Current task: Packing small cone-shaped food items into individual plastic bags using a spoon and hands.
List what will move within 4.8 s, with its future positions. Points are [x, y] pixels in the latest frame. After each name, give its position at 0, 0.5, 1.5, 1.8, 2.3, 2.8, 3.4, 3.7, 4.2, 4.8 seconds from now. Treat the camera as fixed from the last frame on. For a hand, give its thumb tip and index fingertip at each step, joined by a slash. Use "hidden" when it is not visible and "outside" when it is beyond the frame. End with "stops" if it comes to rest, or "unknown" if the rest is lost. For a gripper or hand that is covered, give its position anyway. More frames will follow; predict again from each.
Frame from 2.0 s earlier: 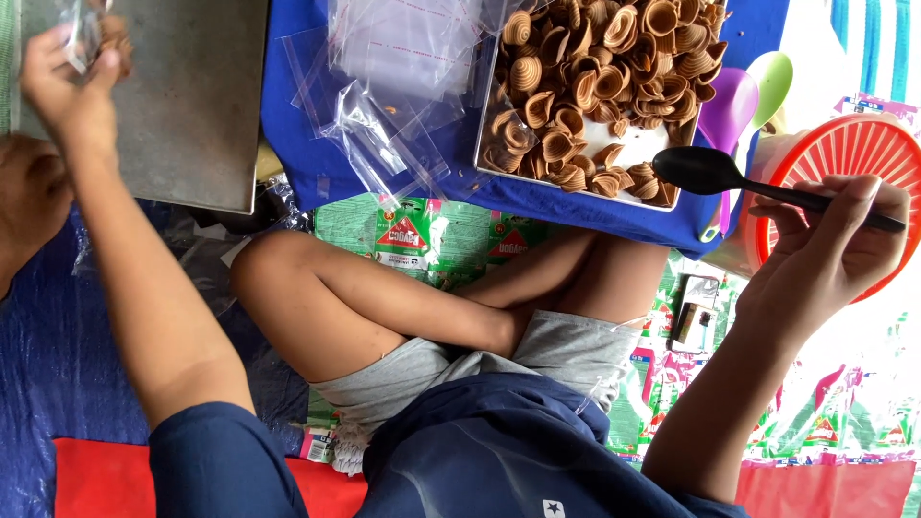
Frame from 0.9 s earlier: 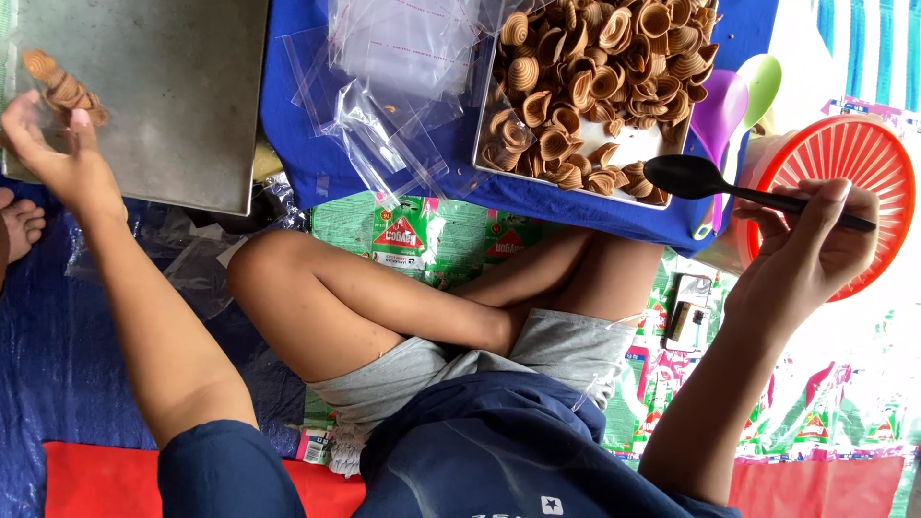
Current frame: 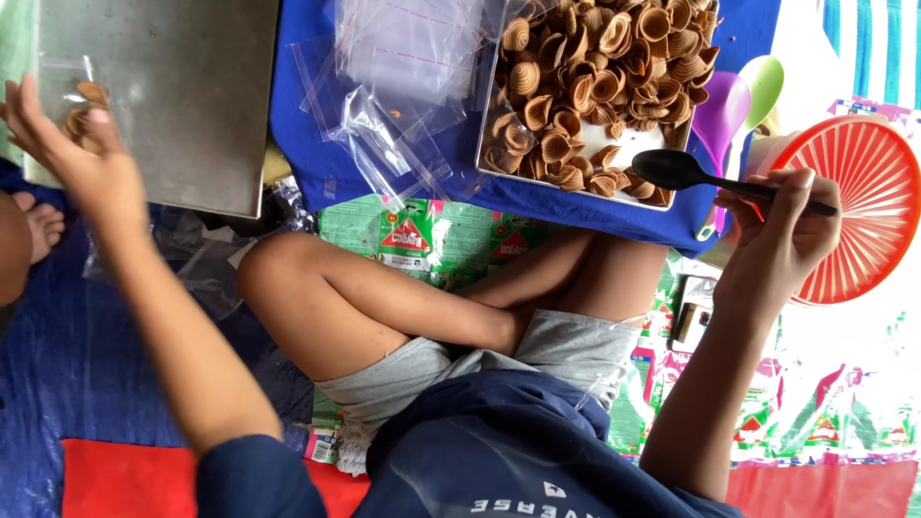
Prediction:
black plastic spoon: [722, 183] [717, 193] [726, 203] [777, 246] [629, 278] [649, 271] [675, 262] [683, 259] [671, 254] [681, 257]
small clear bag of cone snacks: [83, 112] [104, 126] stops
small clear plastic bag: hidden hidden [506, 215] [495, 197] [555, 231] [548, 265] [548, 241] [538, 242] [542, 238] [548, 246]
left hand: [95, 116]/[26, 86] [424, 223]/[412, 225] [471, 251]/[471, 238] [479, 252]/[470, 232] [558, 298]/[556, 269] [535, 279]/[501, 207] [532, 263]/[506, 230] [535, 263]/[514, 244] [489, 280]/[493, 213] [474, 240]/[511, 219]
right hand: [805, 175]/[786, 179] [793, 181]/[774, 183] [805, 191]/[785, 197] [776, 220]/[746, 215] [568, 273]/[572, 265] [594, 282]/[592, 270] [594, 253]/[614, 226] [569, 268]/[572, 237] [569, 264]/[567, 255] [558, 283]/[551, 268]

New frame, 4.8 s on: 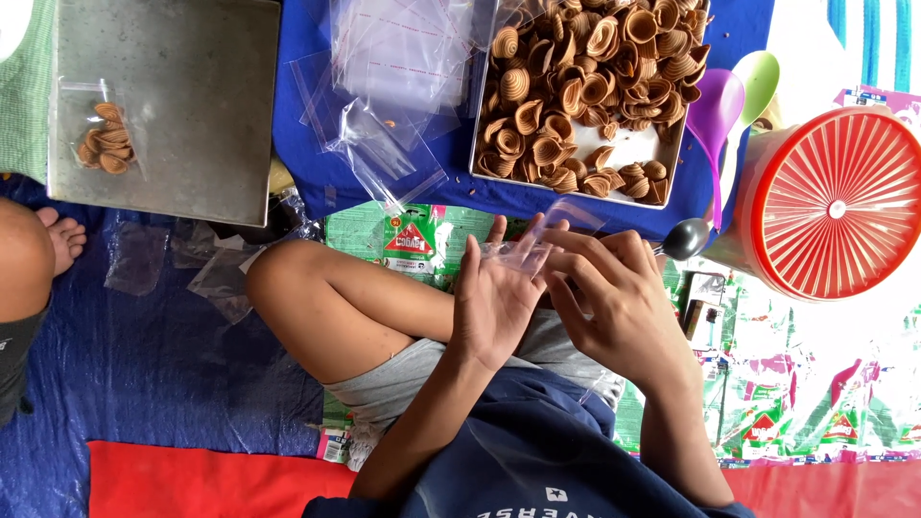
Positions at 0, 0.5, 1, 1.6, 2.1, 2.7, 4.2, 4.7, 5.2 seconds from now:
black plastic spoon: [665, 249] [761, 231] [739, 188] [628, 192] [708, 192] [684, 189] [650, 161] [739, 151] [729, 154]
small clear plastic bag: [535, 242] [499, 214] [488, 212] [491, 216] [489, 217] [487, 217] [508, 191] [579, 135] [606, 135]
left hand: [463, 238]/[501, 216] [443, 222]/[479, 207] [432, 217]/[466, 202] [436, 221]/[470, 207] [439, 223]/[469, 207] [440, 224]/[468, 210] [448, 194]/[483, 187] [512, 152]/[539, 157] [554, 144]/[573, 137]
right hand: [544, 278]/[536, 263] [819, 257]/[771, 188] [808, 170]/[789, 191] [705, 190]/[676, 194] [781, 205]/[754, 202] [751, 181]/[726, 191] [724, 156]/[692, 164] [838, 153]/[802, 157] [836, 151]/[800, 155]

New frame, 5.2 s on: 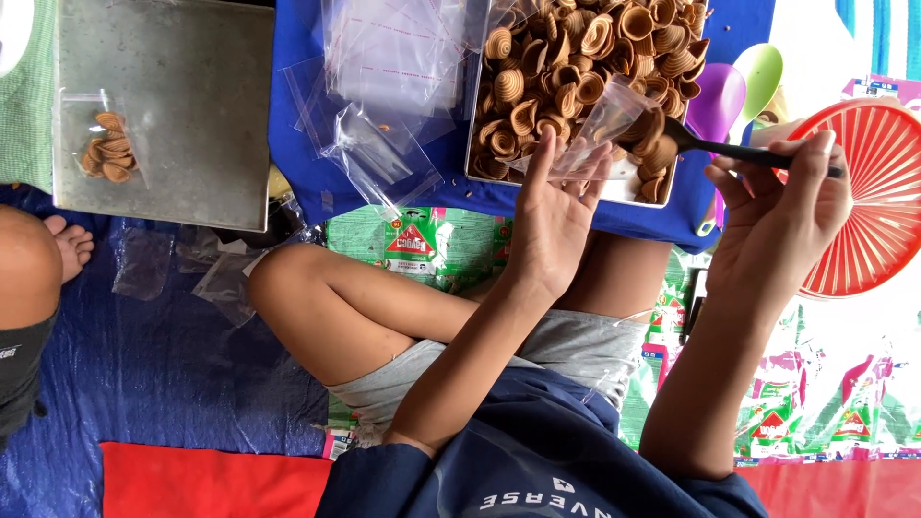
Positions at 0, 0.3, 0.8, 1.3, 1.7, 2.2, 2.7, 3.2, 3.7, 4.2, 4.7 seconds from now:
black plastic spoon: [724, 150] [697, 152] [700, 167] [671, 190] [675, 184] [640, 195] [651, 206] [681, 197] [684, 182] [604, 165] [613, 162]
small clear plastic bag: [599, 132] [608, 132] [589, 123] [611, 148] [596, 138] [585, 151] [587, 165] [571, 154] [529, 138] stops
left hand: [547, 143]/[567, 135] [555, 139]/[582, 132] [523, 132]/[565, 144] [533, 155]/[598, 149] [589, 191]/[583, 158] [576, 212]/[543, 139] [581, 214]/[567, 155] [526, 169]/[546, 135] [484, 159]/[510, 136] [479, 156]/[495, 140] [476, 155]/[495, 141]
right hand: [831, 144]/[796, 149] [790, 127]/[757, 140] [771, 198]/[765, 181] [712, 210]/[712, 195] [746, 195]/[728, 188] [681, 217]/[675, 204] [726, 222]/[697, 203] [781, 216]/[750, 218] [747, 163]/[725, 175] [671, 148]/[646, 162] [675, 150]/[649, 162]

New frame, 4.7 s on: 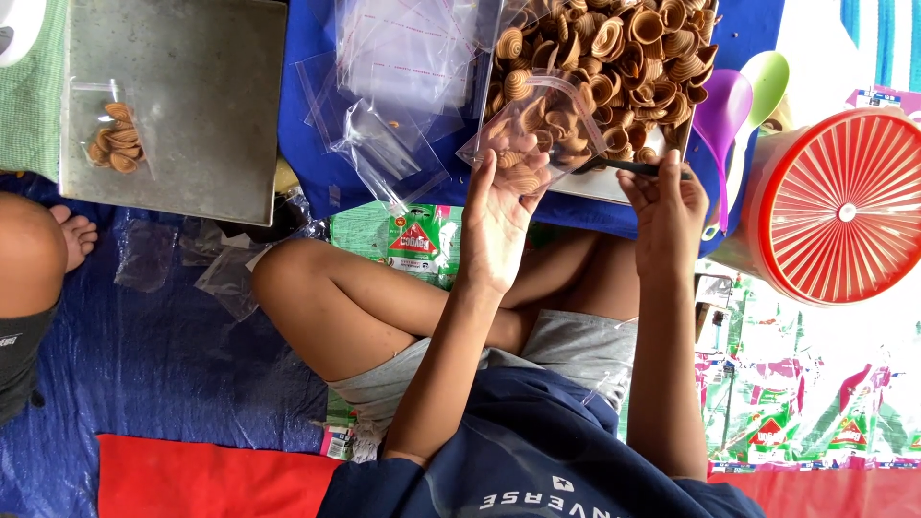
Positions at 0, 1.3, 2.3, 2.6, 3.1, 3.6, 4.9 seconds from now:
black plastic spoon: [619, 164] [731, 141] [611, 162] [629, 164] [754, 141] [687, 153] [611, 163]
small clear plastic bag: [534, 134] [563, 132] [531, 134] [535, 134] [557, 140] [557, 138] [528, 136]
left hand: [484, 154]/[503, 141] [509, 162]/[539, 148] [487, 155]/[501, 148] [489, 153]/[503, 144] [510, 162]/[526, 147] [524, 166]/[535, 142] [499, 158]/[504, 147]
right hand: [681, 153]/[654, 165] [831, 164]/[799, 156] [677, 153]/[651, 166] [697, 158]/[670, 167] [845, 147]/[811, 150] [795, 170]/[768, 163] [677, 151]/[650, 164]

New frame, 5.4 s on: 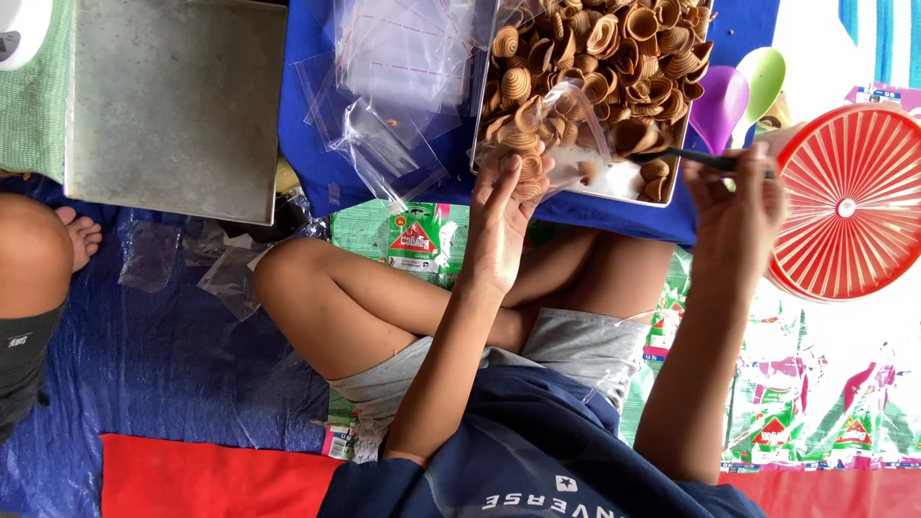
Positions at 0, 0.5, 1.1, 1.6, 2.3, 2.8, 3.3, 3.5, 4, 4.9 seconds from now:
black plastic spoon: [688, 154] [690, 151] [687, 122] [745, 107] [709, 156] [651, 154] [673, 125] [677, 121] [777, 145] [638, 150]
small clear plastic bag: [544, 140] [560, 145] [600, 113] [603, 59] [582, 61] [575, 74] [564, 89] [560, 95] [570, 85] [559, 100]
left hand: [516, 167]/[522, 142] [532, 174]/[537, 151] [563, 125]/[578, 124] [602, 60]/[592, 47] [600, 87]/[563, 53] [568, 100]/[561, 91] [558, 109]/[554, 97] [552, 109]/[550, 93] [524, 113]/[549, 89] [511, 115]/[529, 101]
right hand: [761, 150]/[736, 159] [796, 139]/[767, 145] [770, 125]/[746, 124] [821, 141]/[801, 121] [787, 182]/[758, 175] [731, 177]/[705, 169] [734, 159]/[713, 146] [744, 155]/[725, 143] [856, 200]/[831, 178] [709, 139]/[681, 152]

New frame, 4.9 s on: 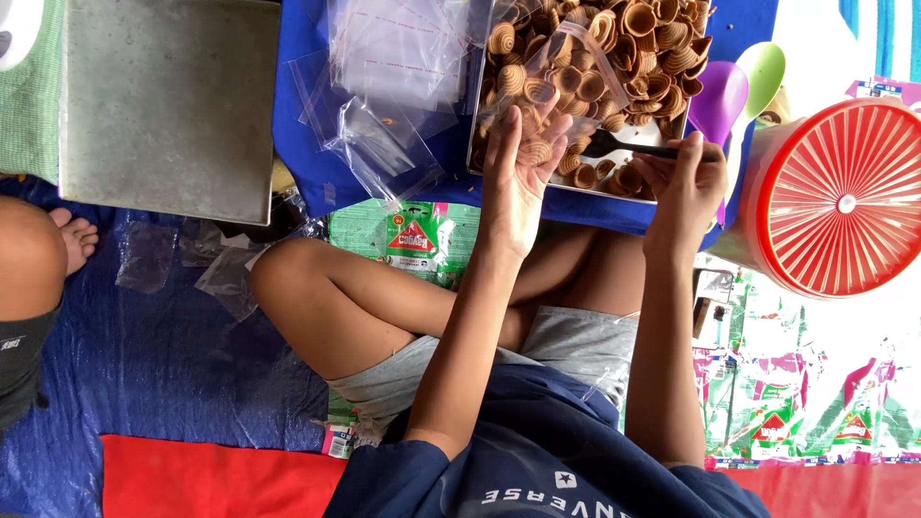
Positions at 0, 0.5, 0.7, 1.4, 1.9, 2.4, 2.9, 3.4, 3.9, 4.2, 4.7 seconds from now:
black plastic spoon: [636, 148] [610, 146] [606, 145] [743, 119] [757, 125] [699, 151] [604, 143] [610, 140] [683, 131] [723, 109] [711, 118]
left hand: [507, 113]/[525, 99] [508, 117]/[521, 105] [508, 115]/[523, 100] [528, 126]/[539, 115] [527, 130]/[542, 117] [530, 134]/[537, 114] [516, 126]/[514, 103] [515, 129]/[510, 107] [525, 136]/[533, 117] [535, 138]/[538, 111] [524, 138]/[549, 116]
right hand: [707, 137]/[679, 149] [671, 131]/[646, 144] [666, 129]/[641, 143] [836, 117]/[798, 132] [851, 157]/[835, 144] [750, 134]/[738, 142] [665, 129]/[643, 141] [672, 130]/[645, 141] [747, 121]/[723, 127] [820, 106]/[780, 113] [807, 150]/[784, 136]

